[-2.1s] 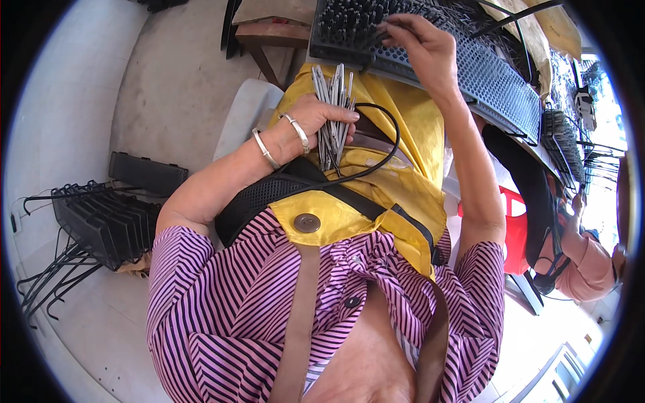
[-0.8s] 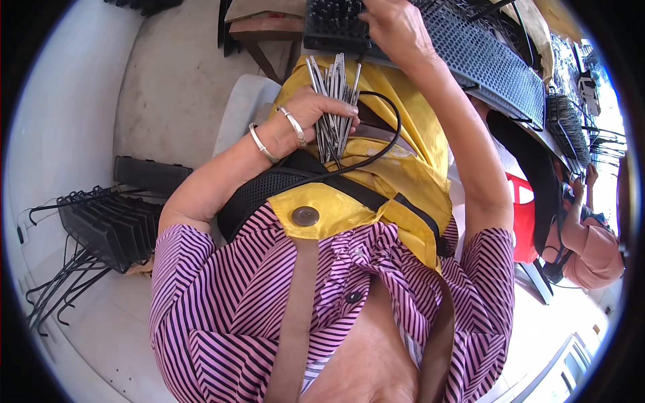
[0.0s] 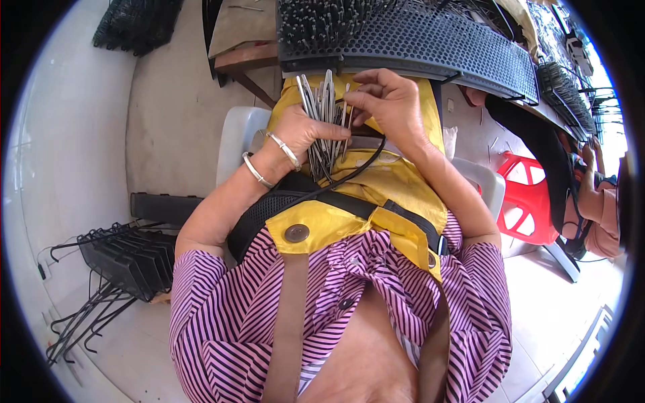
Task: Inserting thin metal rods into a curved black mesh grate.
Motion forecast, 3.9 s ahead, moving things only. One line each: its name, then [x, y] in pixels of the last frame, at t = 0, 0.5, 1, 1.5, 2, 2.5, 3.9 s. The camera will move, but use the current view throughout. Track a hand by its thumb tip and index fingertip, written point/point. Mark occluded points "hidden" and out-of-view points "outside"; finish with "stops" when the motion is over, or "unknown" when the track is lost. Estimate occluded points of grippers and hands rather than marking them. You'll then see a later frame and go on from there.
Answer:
small bunch of metal rods: [347, 113] [368, 98] [387, 17] hidden hidden hidden hidden
left hand: [347, 133]/[347, 112] [343, 126]/[340, 122] [338, 121]/[339, 122] [333, 125]/[337, 119] [334, 126]/[339, 120] [340, 133]/[340, 121] [344, 132]/[345, 119]
right hand: [349, 96]/[351, 90] [383, 70]/[383, 58] [395, 7]/[399, 1] [354, 10]/[364, 15] [379, 63]/[382, 56] [365, 29]/[367, 16] [342, 121]/[339, 119]

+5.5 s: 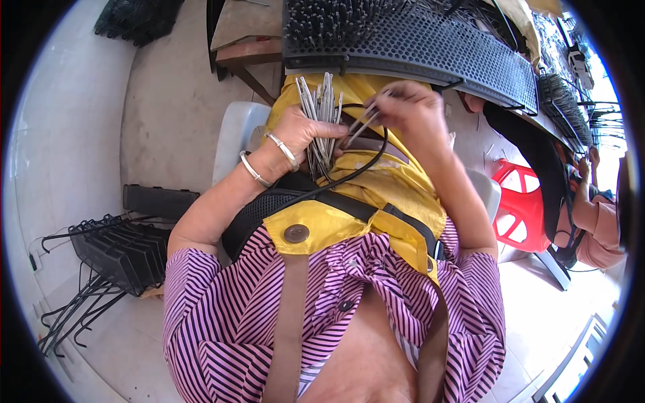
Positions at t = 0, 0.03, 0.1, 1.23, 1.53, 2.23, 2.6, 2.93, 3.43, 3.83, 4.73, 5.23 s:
small bunch of metal rods: [364, 121] [369, 110] [393, 78] hidden hidden hidden hidden hidden hidden hidden hidden hidden
small bunch of metal rods: hidden hidden hidden hidden hidden hidden [344, 119] [346, 119] [388, 40] [381, 31] hidden hidden
left hand: [344, 131]/[343, 119] [344, 130]/[341, 120] [343, 129]/[340, 123] [337, 124]/[337, 122] [333, 124]/[338, 119] [340, 130]/[340, 107] [342, 133]/[343, 111] [345, 131]/[346, 111] [338, 120]/[339, 120] [338, 119]/[339, 120] [337, 119]/[339, 119] [345, 126]/[347, 119]
right hand: [380, 97]/[375, 93] [391, 86]/[385, 82] [407, 67]/[402, 62] [371, 19]/[379, 25] [371, 22]/[374, 24] [344, 110]/[342, 115] [344, 105]/[345, 104] [344, 116]/[346, 111] [412, 30]/[409, 25] [397, 23]/[396, 17] [359, 24]/[365, 21] [342, 104]/[340, 101]

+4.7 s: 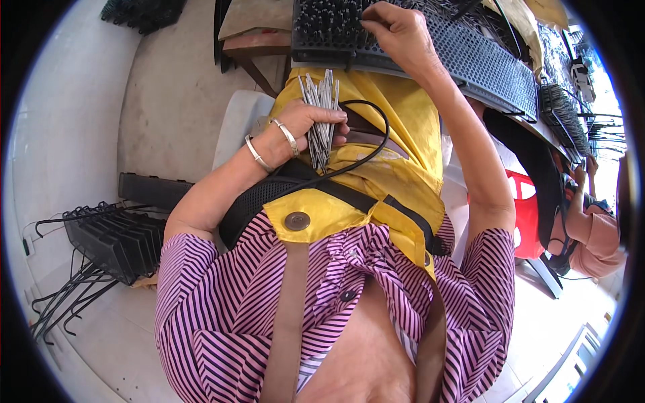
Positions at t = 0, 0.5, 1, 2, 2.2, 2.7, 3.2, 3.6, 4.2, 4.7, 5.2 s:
bundle of thin metal rods: [321, 118] [324, 118] [325, 120] [358, 127] [363, 130] [369, 122] [366, 117] [367, 130] [322, 98] [349, 108] [339, 105]
black mesh grate: [428, 44] [428, 44] [428, 44] [428, 44] [428, 44] [428, 44] [428, 44] [417, 89] [400, 64] [395, 35] [395, 35]
small bunch of metal rods: hidden hidden [366, 106] [431, 14] [427, 17] hidden hidden hidden hidden hidden hidden
small bunch of metal rods: hidden hidden hidden hidden hidden hidden hidden hidden hidden [371, 86] [403, 6]
left hand: [340, 114]/[342, 115] [347, 121]/[350, 114] [349, 121]/[352, 115] [386, 137]/[381, 136] [392, 142]/[385, 142] [398, 138]/[395, 128] [395, 127]/[382, 125] [395, 141]/[385, 134] [350, 98]/[342, 97] [381, 118]/[369, 119] [367, 102]/[362, 110]
right hand: [368, 23]/[374, 20] [346, 100]/[344, 97] [378, 90]/[375, 88] [443, 19]/[442, 7] [436, 21]/[433, 9] [422, 14]/[424, 17] [506, 75]/[518, 70] [539, 128]/[547, 140] [521, 124]/[532, 127] [373, 72]/[368, 71] [436, 1]/outside

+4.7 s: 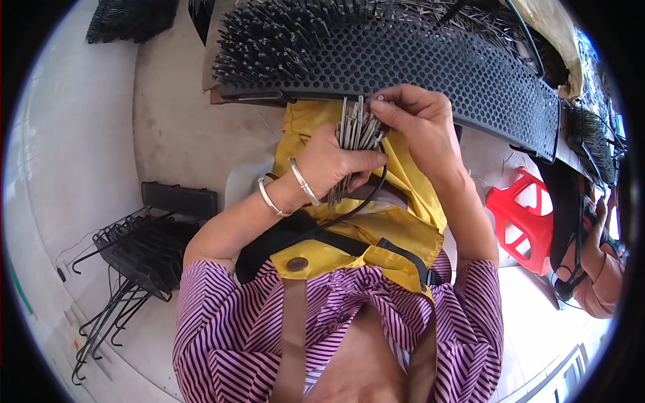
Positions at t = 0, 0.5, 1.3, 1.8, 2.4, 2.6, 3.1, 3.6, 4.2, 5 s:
small bunch of metal rods: [374, 121] [406, 24] [366, 21] hidden hidden hidden hidden hidden hidden hidden
small bunch of metal rods: hidden hidden hidden hidden [384, 127] [398, 118] [415, 9] [406, 16] [385, 1] hidden
left hand: [384, 157]/[372, 159] [370, 138]/[366, 144] [372, 137]/[382, 135] [369, 132]/[376, 137] [377, 140]/[385, 130] [373, 139]/[379, 131] [366, 136]/[375, 136] stops
right hand: [376, 107]/[371, 101] [446, 17]/[439, 9] [389, 15]/[377, 5] [356, 16]/[376, 27] [381, 112]/[382, 118] [404, 92]/[404, 97] [429, 1]/outside [417, 14]/[413, 6] [378, 7]/[387, 9] [356, 7]/[372, 9]

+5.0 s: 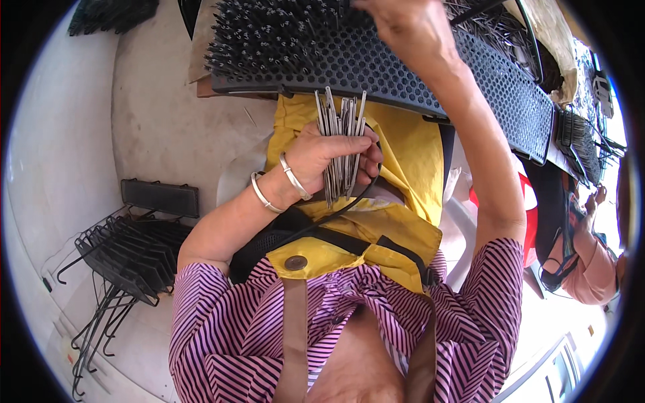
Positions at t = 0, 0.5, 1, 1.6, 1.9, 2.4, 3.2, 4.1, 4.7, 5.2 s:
bundle of thin metal rods: [341, 144] [345, 161] [352, 163] [349, 144] [348, 151] [349, 149] [347, 148] [339, 140] [338, 141] [330, 140]
small bunch of metal rods: hidden hidden [393, 141] [416, 106] [419, 44] [421, 23] outside hidden hidden hidden
small bunch of metal rods: hidden hidden hidden hidden hidden hidden hidden hidden [376, 116] [414, 48]
left hand: [365, 139]/[372, 138] [371, 160]/[380, 156] [379, 163]/[382, 166] [376, 144]/[379, 144] [370, 151]/[370, 155] [370, 152]/[371, 156] [368, 151]/[368, 154] [362, 136]/[371, 134] [366, 136]/[375, 135] [354, 132]/[366, 129]
right hand: [364, 2]/[381, 7] [361, 136]/[362, 130] [395, 125]/[392, 123] [440, 78]/[432, 78] [458, 35]/[453, 31] [443, 19]/[441, 12] [384, 1]/[393, 2] [389, 102]/[398, 76] [373, 109]/[368, 112] [443, 42]/[438, 34]

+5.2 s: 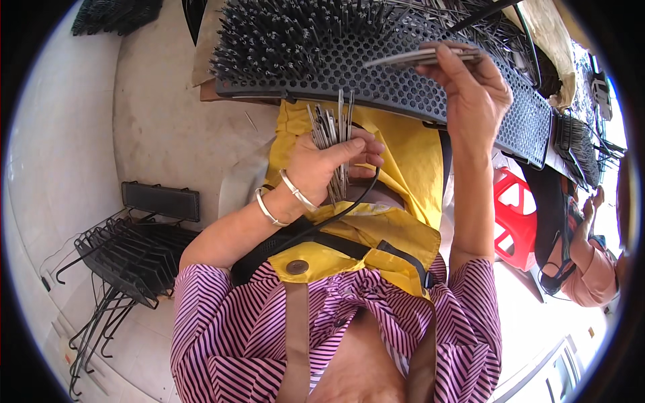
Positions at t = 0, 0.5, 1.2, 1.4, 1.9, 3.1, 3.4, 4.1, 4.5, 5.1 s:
bundle of thin metal rods: [334, 147] [335, 147] [338, 149] [339, 149] [339, 150] [346, 167] [338, 161] [336, 166] [331, 159] [329, 162]
small bunch of metal rods: [418, 57] [407, 33] [390, 22] [382, 16] [371, 11] hidden hidden hidden hidden hidden
small bunch of metal rods: hidden hidden hidden hidden hidden [373, 141] [406, 71] hidden hidden hidden
left hand: [358, 140]/[369, 137] [361, 141]/[370, 140] [362, 143]/[371, 142] [363, 143]/[370, 141] [364, 146]/[369, 143] [377, 170]/[386, 168] [365, 156]/[373, 158] [363, 157]/[369, 164] [359, 153]/[367, 158] [358, 153]/[373, 156]
right hand: [447, 52]/[442, 44] [416, 28]/[415, 18] [385, 27]/[382, 14] [372, 23]/[374, 13] [374, 19]/[376, 9] [386, 116]/[380, 109] [444, 57]/[437, 48] [362, 20]/[358, 13] [375, 62]/[376, 41] [400, 106]/[397, 95]

